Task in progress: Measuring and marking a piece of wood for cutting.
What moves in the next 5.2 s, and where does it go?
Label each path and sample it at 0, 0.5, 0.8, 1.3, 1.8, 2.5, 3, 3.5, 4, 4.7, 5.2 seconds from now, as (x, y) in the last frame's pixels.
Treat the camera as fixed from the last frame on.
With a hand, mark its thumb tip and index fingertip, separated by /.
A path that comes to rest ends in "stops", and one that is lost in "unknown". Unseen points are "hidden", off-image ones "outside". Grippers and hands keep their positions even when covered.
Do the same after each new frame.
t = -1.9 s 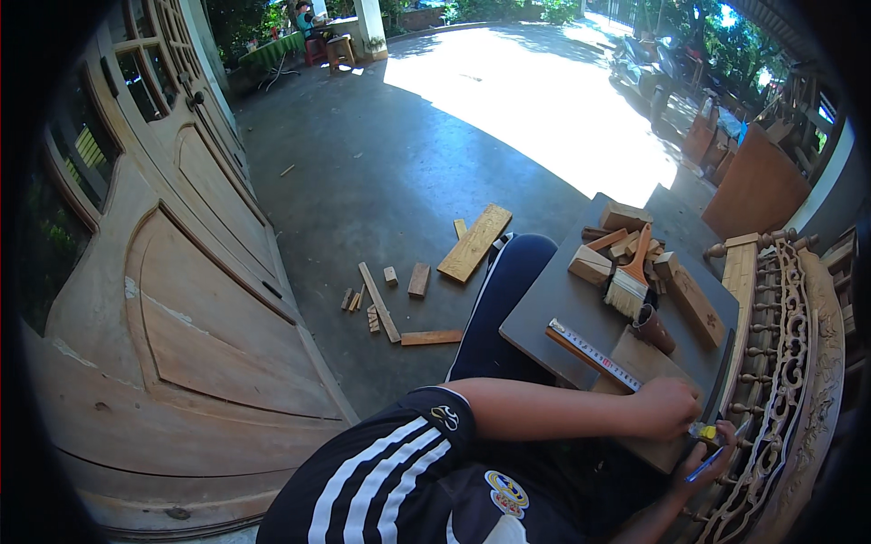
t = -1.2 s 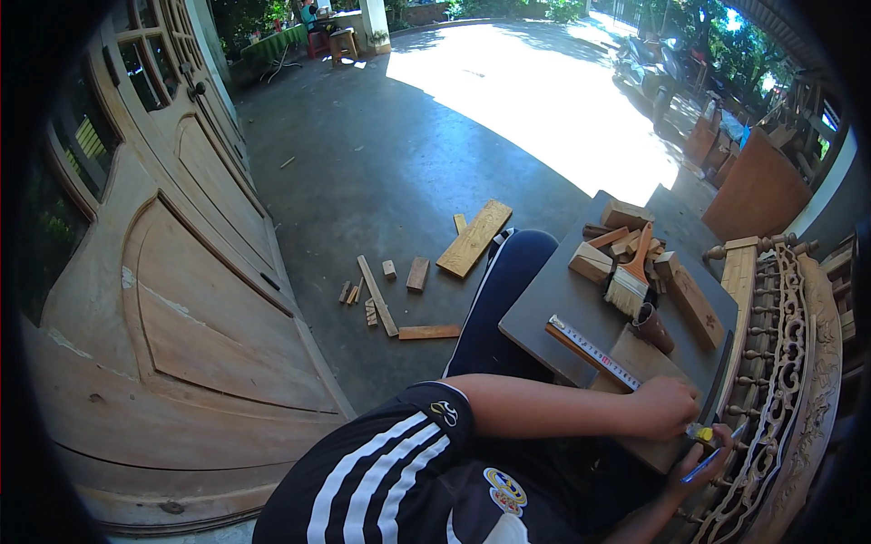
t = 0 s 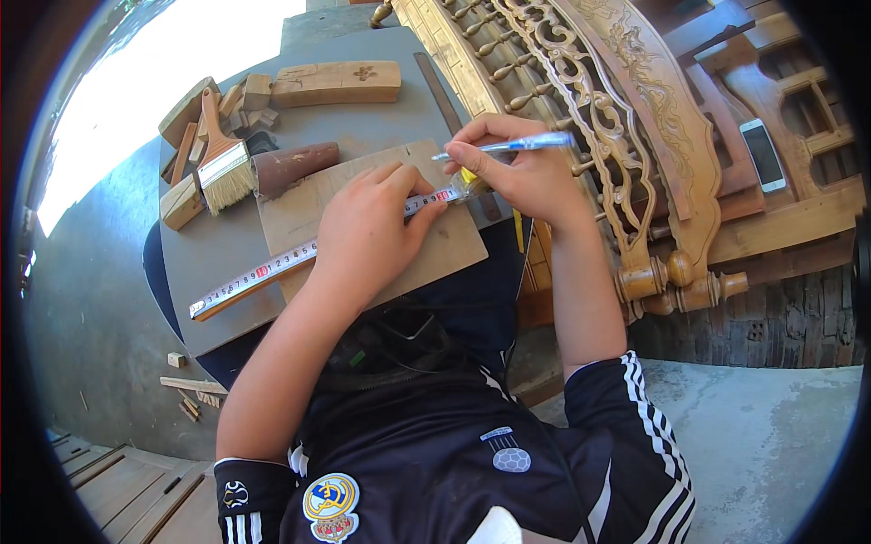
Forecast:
yellow tape measure: (475, 177) (478, 197) (482, 211) (488, 231) (499, 224) (507, 187) (496, 177) (494, 178) (508, 182) stops
blue ballpoint pen: (506, 146) (491, 152) (492, 165) (506, 179) (556, 215) (550, 184) (533, 180) (531, 188) (541, 190) (541, 183) (536, 185)
long thin wooden strip: (316, 261) (314, 261) (313, 261) (322, 255) (328, 255) (312, 244) (313, 245) (308, 248) (318, 251) (306, 245) (298, 253)
left hand: (439, 208)/(419, 197) (437, 218)/(420, 202) (439, 223)/(424, 209) (433, 229)/(427, 214) (433, 224)/(424, 213) (450, 218)/(430, 210) (442, 213)/(426, 206) (378, 273)/(368, 218) (344, 277)/(315, 216) (302, 269)/(267, 222) (259, 254)/(230, 228)
right hand: (450, 148)/(454, 147) (444, 170)/(455, 172) (450, 176)/(457, 173) (454, 187)/(463, 184) (489, 209)/(494, 186) (496, 202)/(503, 159) (463, 201)/(494, 161) (467, 195)/(497, 157) (479, 197)/(507, 162) (482, 187)/(509, 155) (486, 190)/(507, 161)

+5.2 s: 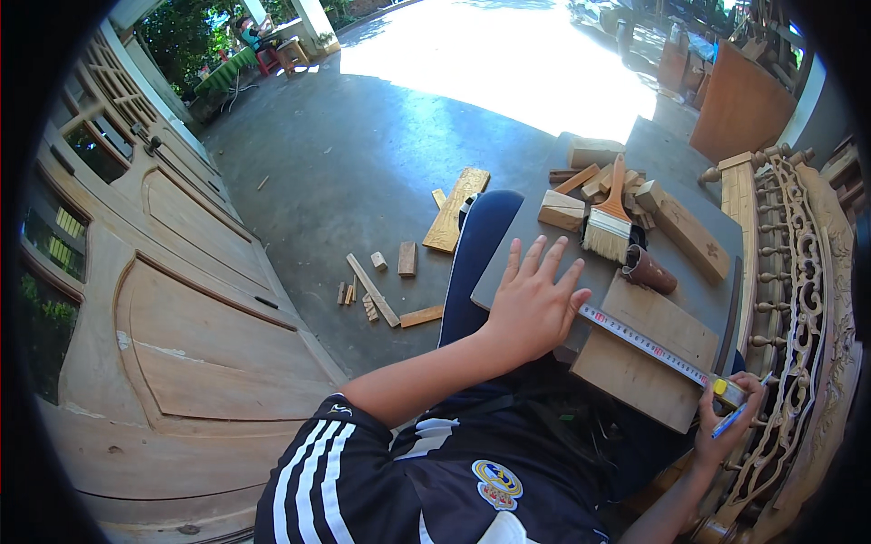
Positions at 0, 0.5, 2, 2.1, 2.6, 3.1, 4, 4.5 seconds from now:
long thin wooden strip: (606, 324) (616, 331) (612, 324) (611, 324) (613, 325) (621, 328) (626, 335) (630, 328)
left hand: (586, 299)/(577, 262) (546, 269)/(526, 262) (518, 250)/(504, 270) (517, 250)/(501, 269) (516, 251)/(511, 257) (531, 253)/(532, 252) (600, 349)/(617, 312) (631, 425)/(664, 352)

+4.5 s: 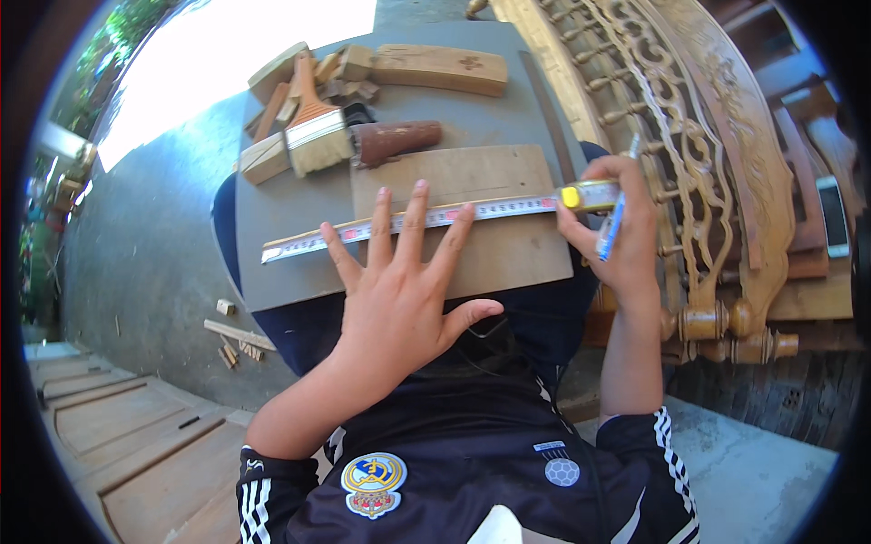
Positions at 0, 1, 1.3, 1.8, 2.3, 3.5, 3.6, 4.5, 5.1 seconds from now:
blue ballpoint pen: (618, 205) (614, 191) (621, 197) (630, 188) (621, 159) (586, 140) (588, 140) (633, 124) (637, 203)
long thin wooden strip: (408, 215) (420, 209) (422, 227) (417, 225) (421, 224) hidden hidden (415, 225) (414, 221)
left hand: (495, 309)/(471, 210) (544, 282)/(539, 201) (541, 276)/(544, 200) (525, 265)/(544, 204) (522, 264)/(541, 204) unknown
right hand: (563, 205)/(596, 176) (560, 202)/(592, 165) (564, 206)/(597, 169) (577, 182)/(598, 164) (569, 158)/(565, 162) (558, 172)/(558, 170) (557, 173)/(557, 171) (595, 135)/(584, 123) (581, 214)/(614, 176)

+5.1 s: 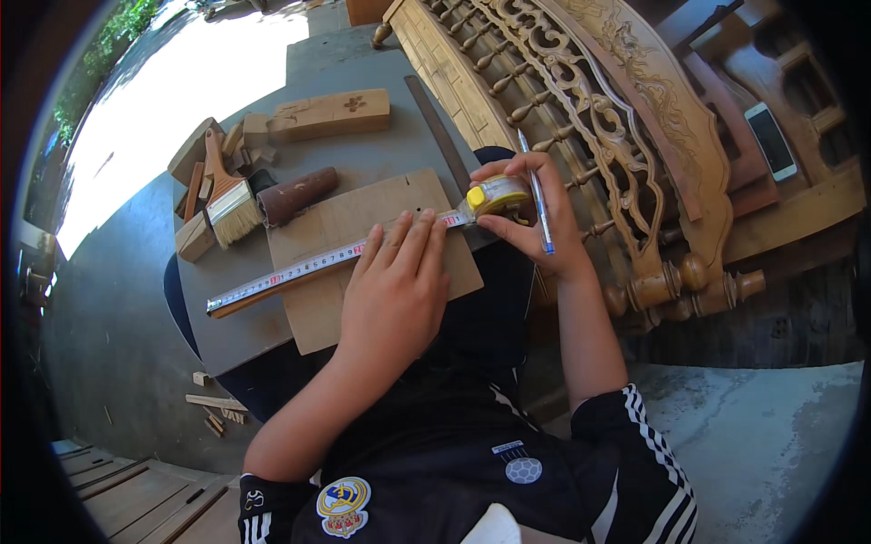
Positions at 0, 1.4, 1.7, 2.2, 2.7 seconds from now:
yellow tape measure: (499, 196) (504, 202) (498, 203) (487, 212) (351, 199)
blue ballpoint pen: (536, 194) (543, 204) (536, 198) (527, 198) (385, 189)
left hand: (437, 280)/(439, 223) (304, 345)/(308, 325) (309, 331)/(301, 300) (406, 344)/(389, 294) (400, 331)/(386, 290)
right hand: (481, 221)/(506, 175) (484, 226)/(506, 179) (480, 223)/(489, 168) (468, 215)/(465, 179) (330, 229)/(325, 179)

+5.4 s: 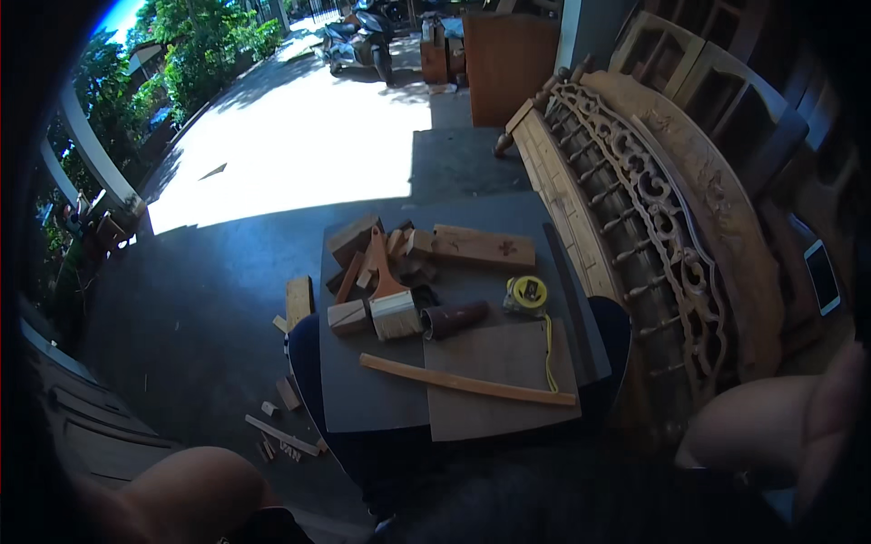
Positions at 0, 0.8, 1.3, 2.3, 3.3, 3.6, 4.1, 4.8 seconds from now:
blue ballpoint pen: hidden (525, 389) (504, 370) (502, 377) (531, 360) (556, 345) (539, 368) (538, 362)
long thin wooden strip: (465, 385) (465, 385) (455, 388) (454, 387) (464, 388) (453, 372) (439, 379) (438, 380)
left hand: (201, 527)/(146, 442) (410, 377)/(408, 352) (441, 393)/(432, 375) (441, 393)/(432, 376) (435, 391)/(428, 375) (421, 383)/(416, 376) (482, 388)/(471, 372) (483, 389)/(472, 373)
right hand: (573, 376)/(547, 342) (526, 367)/(481, 353) (461, 371)/(475, 372) (460, 381)/(474, 379) (490, 349)/(505, 353) (519, 339)/(534, 341) (493, 372)/(500, 370) (493, 374)/(502, 370)

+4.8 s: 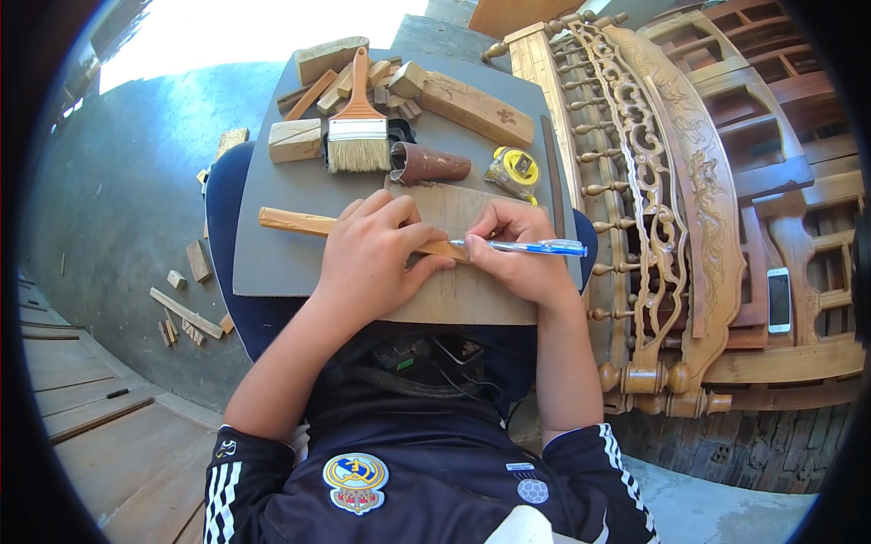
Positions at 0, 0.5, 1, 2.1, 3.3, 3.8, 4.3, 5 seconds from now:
blue ballpoint pen: (521, 246) (520, 251) (517, 255) (518, 259) (540, 273) stops
long thin wooden strip: (395, 238) (396, 239) (397, 239) (396, 239) (355, 251) (352, 246) stops
left hand: (446, 264)/(436, 241) (446, 266)/(434, 242) (446, 265)/(433, 240) (445, 266)/(432, 242) (436, 280)/(444, 245) (459, 274)/(460, 257) stops
right hand: (464, 246)/(473, 245) (463, 249)/(471, 250) (464, 247)/(473, 246) (464, 254)/(469, 256) (494, 256)/(497, 254) (487, 257)/(493, 261) stops

